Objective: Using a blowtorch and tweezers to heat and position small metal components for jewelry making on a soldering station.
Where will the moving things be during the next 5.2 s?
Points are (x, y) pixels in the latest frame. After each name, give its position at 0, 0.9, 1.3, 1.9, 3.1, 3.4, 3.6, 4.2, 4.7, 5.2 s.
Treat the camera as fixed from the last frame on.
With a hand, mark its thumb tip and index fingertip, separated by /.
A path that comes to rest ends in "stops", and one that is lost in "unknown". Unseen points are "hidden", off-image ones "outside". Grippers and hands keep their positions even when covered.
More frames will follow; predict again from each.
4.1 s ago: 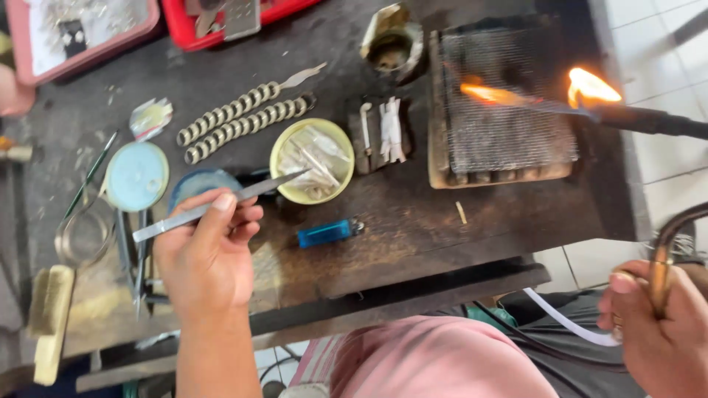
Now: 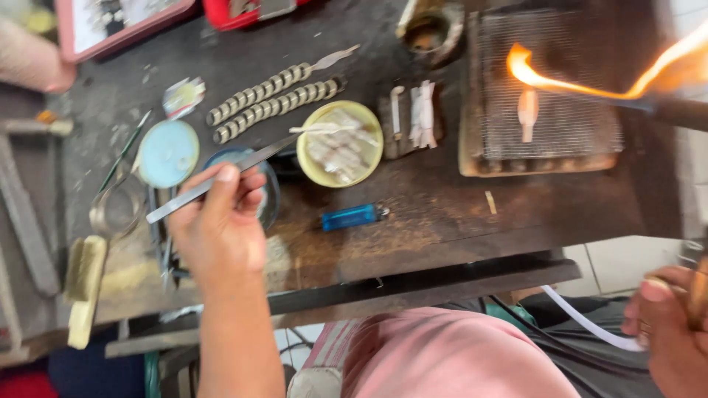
metal tweezers: (221, 180) (501, 10) outside (467, 200) (538, 200) (513, 182) (523, 184) (457, 165) (448, 156) (442, 160)
curved-neck blowtorch with brass handle: (699, 252) outside outside outside outside outside outside outside outside outside
leaf-shaped silver piece: (324, 128) (583, 103) (580, 100) (580, 100) (563, 118) (555, 118) stops
left hand: (229, 171)/(227, 169) (521, 19)/(513, 17) outside/(513, 3) (477, 200)/(475, 186) (556, 190)/(553, 180) (532, 178)/(530, 163) (533, 182)/(545, 165) (470, 164)/(463, 156) (453, 152)/(449, 146) (447, 157)/(443, 153)
right hand: (657, 280)/(643, 289) (692, 292)/(681, 298) (687, 294)/(681, 294) (661, 293)/(654, 293) (664, 301)/(659, 306) (664, 299)/(661, 305) (665, 299)/(662, 309) (656, 296)/(653, 298) stops

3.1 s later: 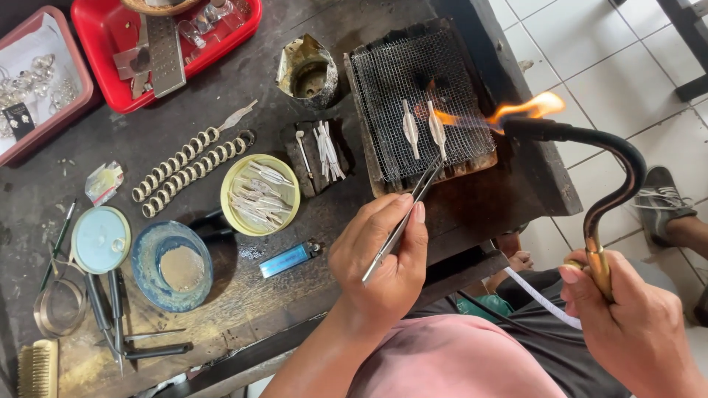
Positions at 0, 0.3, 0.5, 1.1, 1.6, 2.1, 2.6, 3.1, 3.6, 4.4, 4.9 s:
metal tweezers: (403, 222) (382, 209) (397, 206) (344, 198) (342, 188) (337, 193) (324, 223) (327, 236) (331, 232) (301, 220) (323, 197)
curved-neck blowtorch with brass handle: (635, 177) (641, 175) (641, 175) (628, 172) (630, 173) (636, 175) (590, 187) (609, 212) (613, 217) (609, 185) (632, 175)
left hand: (416, 209)/(411, 202) (398, 202)/(391, 189) (410, 200)/(405, 188) (352, 197)/(349, 188) (342, 185)/(343, 178) (339, 190)/(338, 186) (331, 225)/(327, 212) (329, 235)/(331, 231) (334, 229)/(334, 227) (304, 225)/(301, 216) (327, 199)/(324, 195)
right hand: (574, 271)/(575, 276) (574, 270)/(577, 274) (575, 269)/(578, 278) (566, 269)/(567, 270) (565, 268)/(566, 269) (569, 268)/(570, 268) (561, 275)/(563, 272) (567, 266)/(568, 274) (571, 272)/(571, 280) (576, 276)/(578, 279) (587, 275)/(587, 267)

